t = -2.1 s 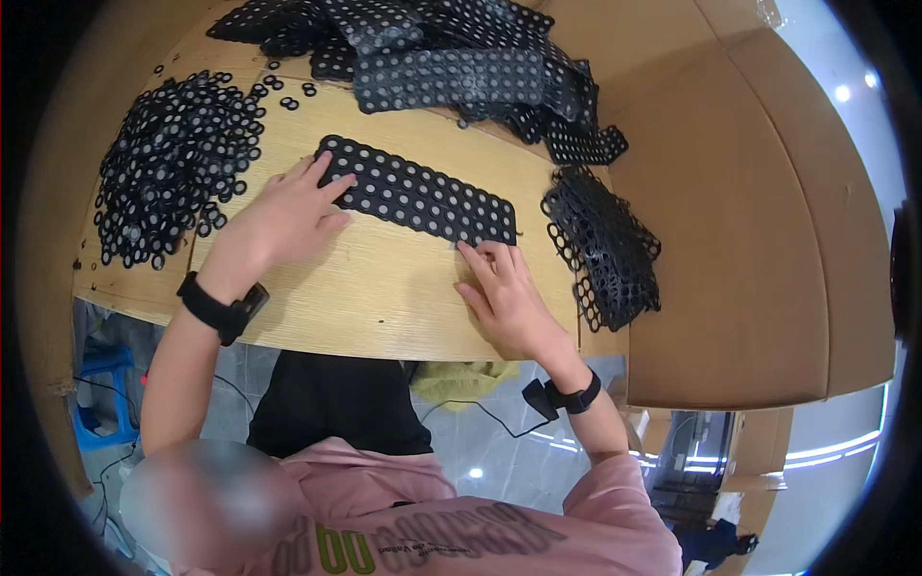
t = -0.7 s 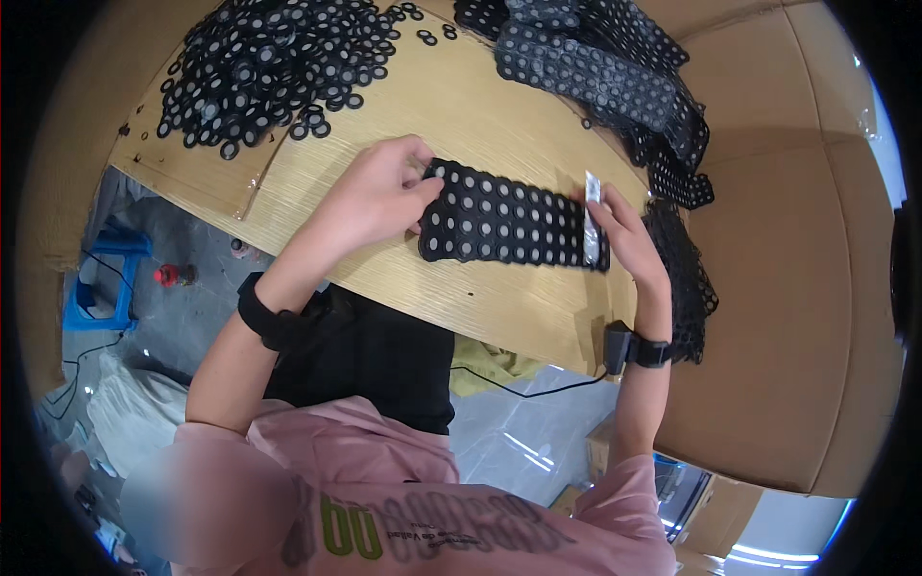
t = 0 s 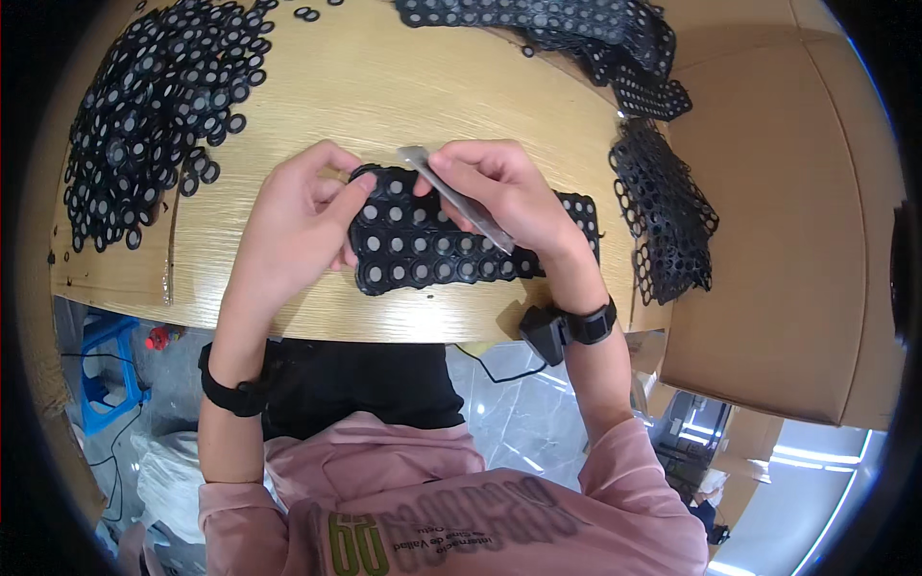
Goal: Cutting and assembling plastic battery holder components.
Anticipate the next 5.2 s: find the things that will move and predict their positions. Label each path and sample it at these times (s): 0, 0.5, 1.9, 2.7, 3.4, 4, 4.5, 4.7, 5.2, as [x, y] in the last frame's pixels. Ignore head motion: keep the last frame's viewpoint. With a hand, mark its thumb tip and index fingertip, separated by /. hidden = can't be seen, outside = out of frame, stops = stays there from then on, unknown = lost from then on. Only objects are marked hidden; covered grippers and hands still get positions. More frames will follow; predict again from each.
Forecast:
black rubber sheet of molded rings: [468, 245] [450, 249] [466, 247] [461, 245] [486, 257] [481, 246] [479, 252] [477, 254] [493, 240]
silver metal blade: [458, 200] [442, 224] [473, 218] [469, 221] [466, 227] [496, 222] [487, 233] stops
left hand: [374, 181]/[365, 188] [370, 178]/[367, 175] [371, 181]/[368, 179] [399, 183]/[393, 185] [396, 190]/[393, 189] [426, 205]/[404, 182] [409, 185]/[398, 178] [407, 178]/[390, 173] [422, 176]/[407, 169]
right hand: [432, 166]/[417, 195] [414, 195]/[416, 224] [433, 185]/[444, 221] [439, 194]/[458, 227] [429, 195]/[450, 223] [460, 193]/[476, 223] [462, 196]/[473, 222] [458, 194]/[464, 221] [457, 194]/[474, 217]

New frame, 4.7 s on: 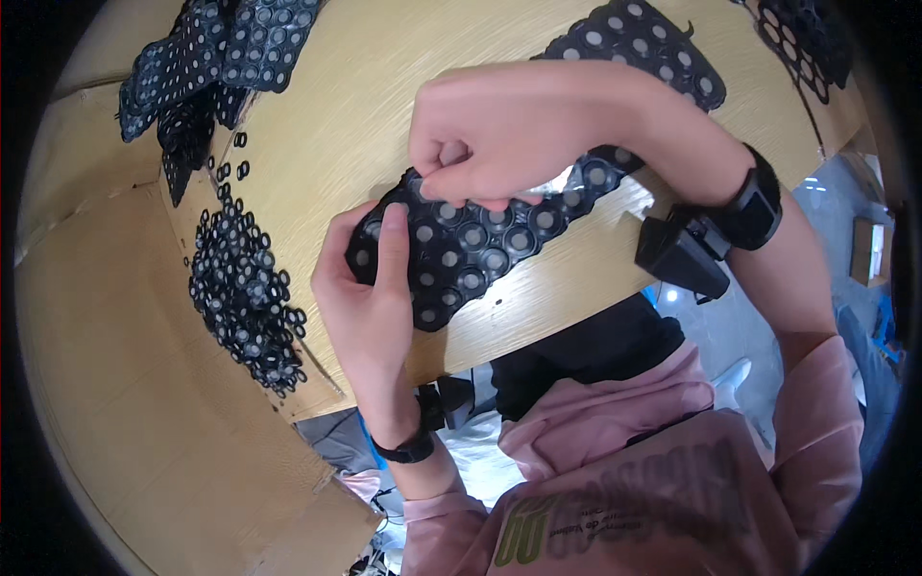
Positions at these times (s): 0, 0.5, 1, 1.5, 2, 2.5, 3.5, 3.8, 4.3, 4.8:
black rubber sheet of molded rings: [540, 206] [554, 169] [523, 198] [530, 193] [530, 193] [531, 181] [533, 175] [535, 174] [532, 172] [527, 170]
silver metal blade: [516, 190] [515, 181] [514, 172] [512, 175] [516, 184] [527, 155] [522, 154] [530, 161] [535, 143] [537, 130]
left hand: [398, 210]/[393, 208] [406, 197]/[395, 199] [399, 198]/[388, 189] [399, 195]/[387, 179] [406, 194]/[394, 183] [401, 207]/[390, 196] [418, 178]/[411, 174] [416, 179]/[405, 175] [418, 184]/[409, 180] [439, 161]/[431, 172]
right hand: [443, 185]/[487, 193] [456, 173]/[499, 172] [458, 170]/[492, 181] [457, 167]/[487, 178] [467, 166]/[498, 180] [457, 154]/[501, 164] [472, 152]/[506, 160] [475, 150]/[506, 162] [478, 144]/[515, 150] [489, 142]/[525, 148]

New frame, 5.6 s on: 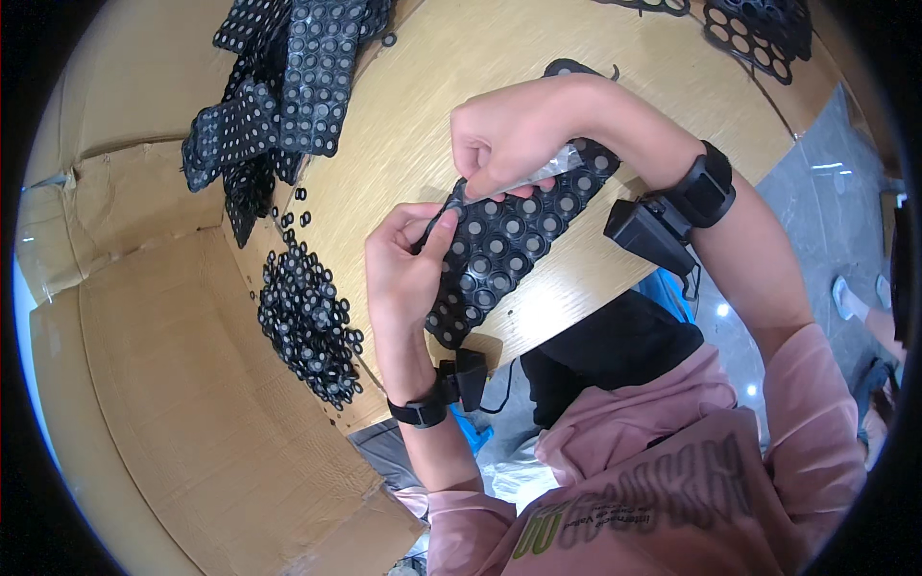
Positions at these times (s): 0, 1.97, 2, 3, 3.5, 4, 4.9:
black rubber sheet of molded rings: [521, 209] [521, 208] [522, 207] [520, 257] stops
silver metal blade: [521, 177] [542, 174] [542, 173] [560, 214] [558, 212] [566, 217] [575, 196]
left hand: [452, 215]/[447, 209] [462, 195]/[459, 191] [462, 194]/[459, 190] [476, 228]/[467, 217] [477, 230]/[473, 226] [474, 225]/[469, 219] [493, 228]/[477, 207]
right hand: [481, 195]/[512, 193] [492, 180]/[520, 180] [491, 181]/[520, 180] [515, 214]/[550, 227] [508, 212]/[544, 225] [507, 212]/[546, 226] [522, 204]/[565, 212]

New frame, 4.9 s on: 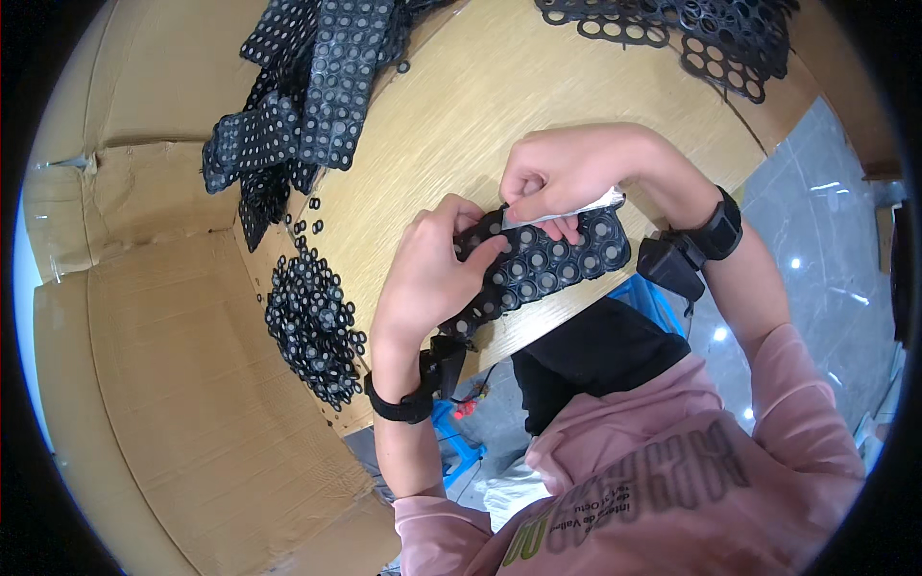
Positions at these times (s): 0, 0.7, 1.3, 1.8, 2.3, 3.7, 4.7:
silver metal blade: [562, 210] [563, 217] [561, 215] [572, 218] [573, 216] [525, 211] [570, 188]
left hand: [490, 239]/[476, 221] [492, 236]/[484, 229] [485, 232]/[479, 227] [490, 227]/[481, 224] [486, 231]/[477, 222] [498, 217]/[489, 214] [504, 216]/[497, 209]
right hand: [514, 217]/[553, 225] [526, 217]/[555, 225] [527, 215]/[552, 223] [518, 211]/[554, 222] [517, 207]/[553, 216] [527, 203]/[567, 213] [528, 185]/[569, 193]

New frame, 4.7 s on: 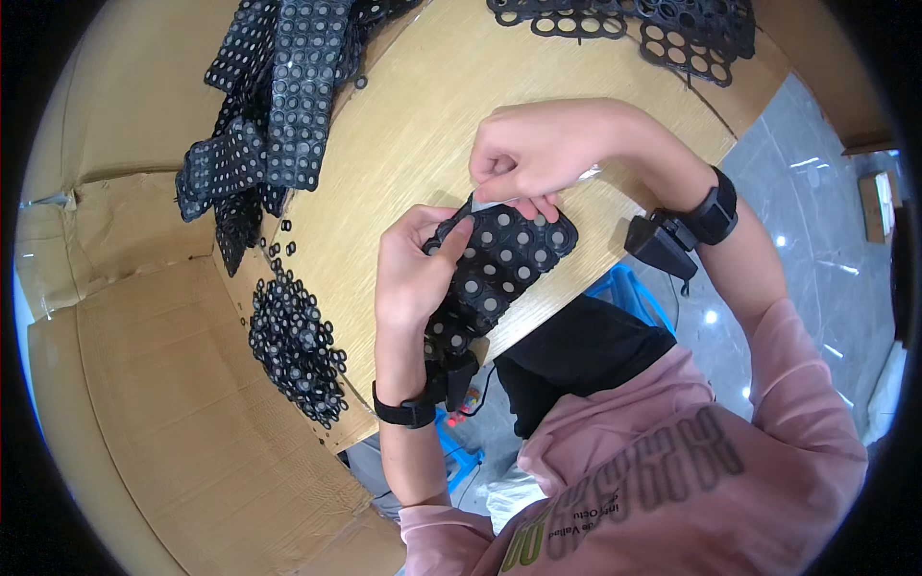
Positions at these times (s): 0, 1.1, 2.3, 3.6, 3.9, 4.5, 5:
black rubber sheet of molded rings: [484, 271] [491, 273] [491, 269] [478, 277] [475, 298] [470, 318] [466, 325]
silver metal blade: [533, 192] hidden [553, 179] [536, 111] [546, 95] [566, 67] [566, 67]
left hand: [470, 224]/[464, 217] [472, 220]/[469, 214] [491, 202]/[482, 195] [457, 183]/[434, 178] [403, 359]/[377, 358] [431, 364]/[398, 359] [407, 353]/[400, 350]
right hand: [490, 191]/[533, 196] [506, 203]/[532, 198] [512, 178]/[555, 183] [534, 117]/[550, 98] [446, 227]/[427, 195] [427, 338]/[414, 325] [410, 344]/[396, 336]

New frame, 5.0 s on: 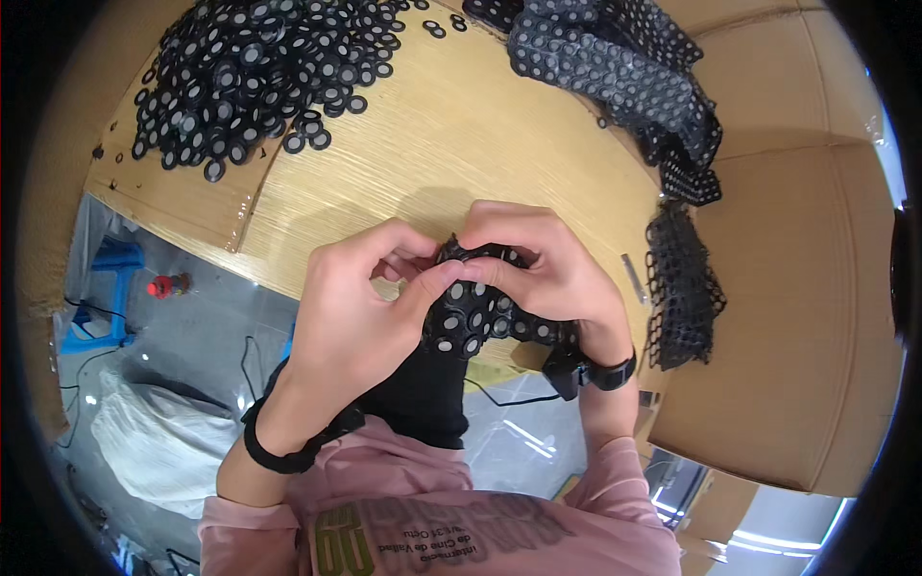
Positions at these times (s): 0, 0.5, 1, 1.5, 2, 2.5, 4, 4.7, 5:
black rubber sheet of molded rings: [490, 310] [489, 290] [501, 293] [496, 295] [491, 300] [491, 288] [489, 285] [489, 290] [494, 276]
small black ring with gray center: [451, 255] [406, 179] [289, 9] hidden hidden hidden hidden hidden hidden
small black ring with gray center: hidden hidden hidden hidden [459, 203] [338, 28] hidden hidden hidden
small black ring with gray center: hidden hidden hidden hidden hidden hidden hidden [469, 226] [412, 175]
left hand: [449, 270]/[434, 254] [407, 180]/[407, 179] [313, 8]/outside [466, 213]/[462, 167] [448, 201]/[442, 193] [349, 26]/[343, 25] [360, 40]/outside [459, 226]/[450, 213] [413, 152]/[407, 148]
right hand: [466, 271]/[458, 245] [480, 233]/[473, 212] [497, 208]/[501, 215] [487, 226]/[485, 215] [484, 238]/[475, 217] [483, 235]/[476, 218] [489, 244]/[480, 225] [493, 242]/[474, 228] [492, 227]/[484, 220]

